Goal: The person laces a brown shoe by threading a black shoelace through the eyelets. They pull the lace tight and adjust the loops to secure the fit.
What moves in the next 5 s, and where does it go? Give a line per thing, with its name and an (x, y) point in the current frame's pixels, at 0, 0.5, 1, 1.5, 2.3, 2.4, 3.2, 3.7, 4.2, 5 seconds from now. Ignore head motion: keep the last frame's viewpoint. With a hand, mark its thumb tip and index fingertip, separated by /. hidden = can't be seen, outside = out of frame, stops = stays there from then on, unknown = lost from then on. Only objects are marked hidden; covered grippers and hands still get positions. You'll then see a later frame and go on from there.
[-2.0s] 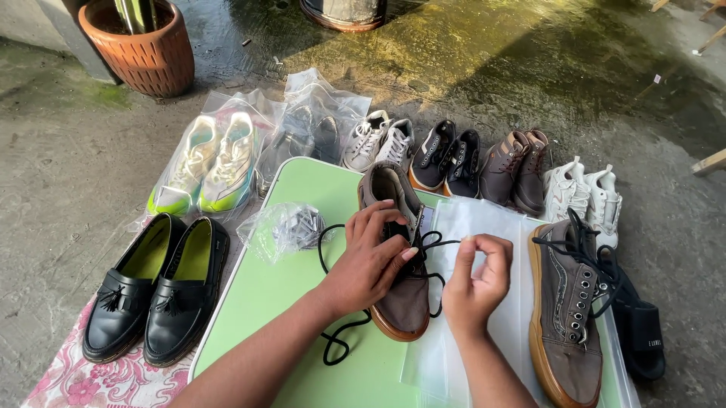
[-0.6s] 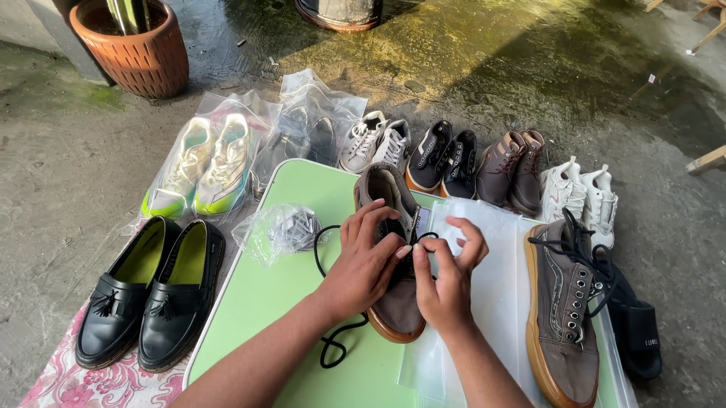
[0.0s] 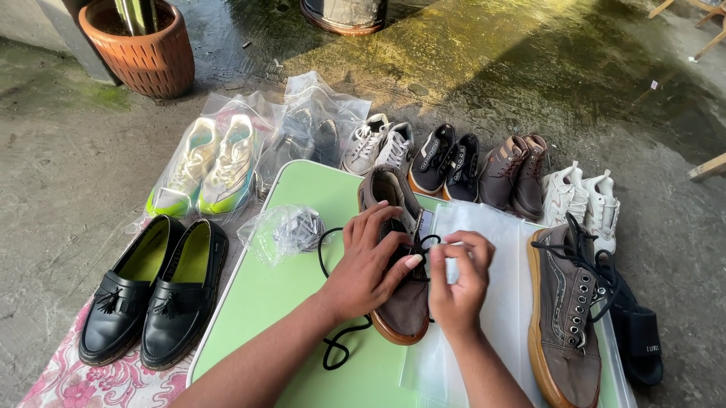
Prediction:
black shoelace: (424, 247) (429, 248) (432, 251) (418, 257) (419, 247) (417, 259) (417, 263) (419, 247) (425, 249) (412, 256)
left hand: (417, 259)/(406, 249) (413, 256)/(399, 259) (417, 254)/(402, 257) (416, 253)/(401, 256) (411, 252)/(413, 249) (415, 257)/(417, 251) (418, 261)/(411, 260) (405, 242)/(409, 212) (408, 246)/(397, 252) (411, 248)/(399, 253)
right hand: (436, 247)/(436, 259) (472, 245)/(464, 247) (488, 245)/(478, 256) (434, 245)/(438, 254) (442, 242)/(440, 254) (423, 249)/(420, 257) (426, 256)/(421, 263) (448, 252)/(441, 263) (468, 249)/(447, 252) (421, 251)/(420, 258)

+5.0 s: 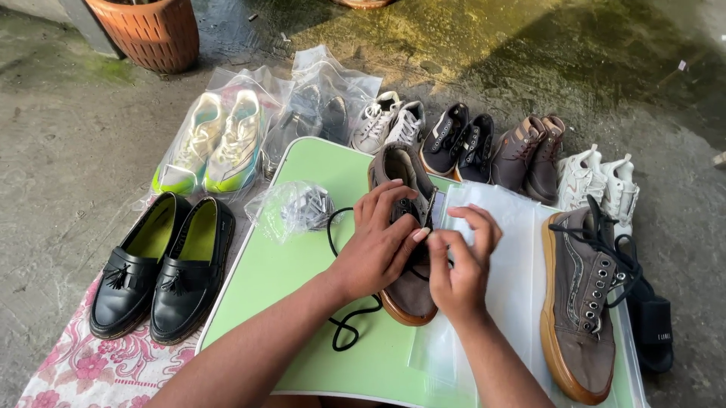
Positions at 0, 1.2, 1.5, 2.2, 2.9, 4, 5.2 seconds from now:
black shoelace: (424, 240) (435, 237) (440, 235) (439, 234) (437, 230) (440, 230) (444, 235)
left hand: (425, 232)/(411, 236) (433, 238)/(416, 242) (433, 238)/(415, 244) (429, 235)/(412, 242) (427, 236)/(430, 209) (421, 227)/(405, 238) (434, 243)/(420, 244)
right hand: (434, 234)/(433, 242) (459, 232)/(456, 239) (455, 228)/(468, 205) (471, 224)/(478, 210) (439, 232)/(439, 239) (499, 224)/(481, 238) (482, 222)/(483, 221)

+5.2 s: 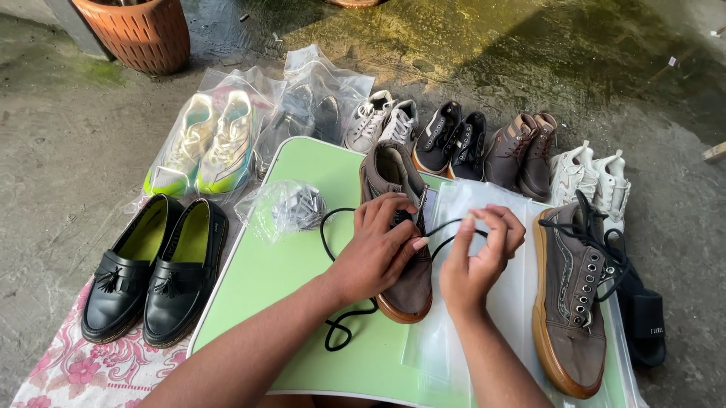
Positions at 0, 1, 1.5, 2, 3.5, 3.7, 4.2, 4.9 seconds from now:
left hand: (424, 240)/(411, 242) (425, 241)/(411, 242) (421, 240)/(412, 239) (421, 237)/(408, 239) (416, 243)/(404, 240) (407, 239)/(401, 241) (411, 224)/(400, 229) (406, 224)/(401, 235)
right hand: (472, 218)/(473, 217) (438, 229)/(435, 237) (424, 231)/(420, 223) (473, 221)/(467, 221) (418, 230)/(418, 220) (417, 229)/(417, 230) (409, 234)/(413, 223) (421, 224)/(441, 250)

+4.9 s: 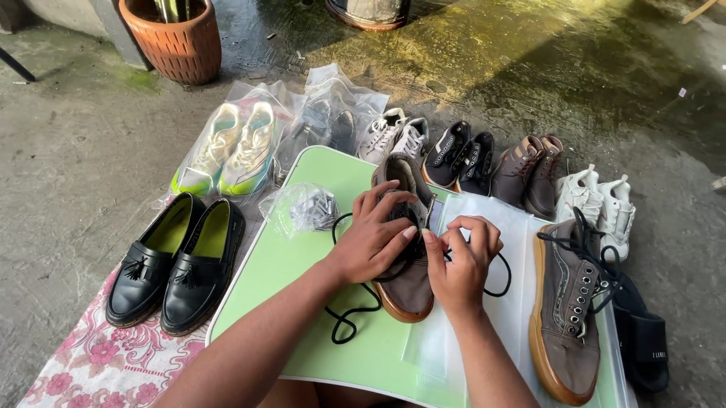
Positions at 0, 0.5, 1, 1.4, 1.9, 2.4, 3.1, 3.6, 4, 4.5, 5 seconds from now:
black shoelace: (442, 247) (435, 244) (441, 232) (436, 233) (441, 231) (438, 232) (437, 227) (439, 240) (445, 227) (439, 227) (439, 232)
left hand: (413, 228)/(408, 240) (412, 253)/(404, 251) (419, 226)/(410, 231) (424, 231)/(422, 222) (417, 238)/(427, 232) (417, 231)/(407, 230) (412, 218)/(401, 229) (427, 224)/(420, 227) (434, 240)/(429, 238) (416, 219)/(416, 209) (432, 231)/(421, 235)
right hand: (427, 231)/(445, 255) (456, 233)/(448, 250) (432, 233)/(448, 232) (410, 243)/(413, 240) (428, 234)/(431, 244) (460, 234)/(458, 236) (455, 231)/(454, 230) (450, 232)/(447, 231) (432, 231)/(427, 222) (451, 232)/(444, 226) (443, 236)/(438, 227)

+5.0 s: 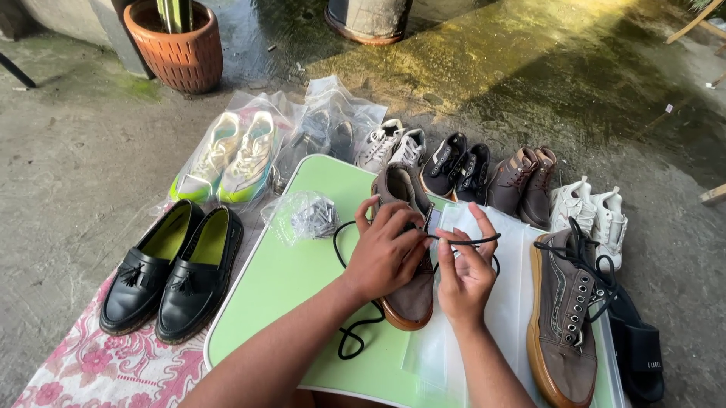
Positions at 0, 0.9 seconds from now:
left hand: (431, 237)/(421, 242) (410, 224)/(404, 222)

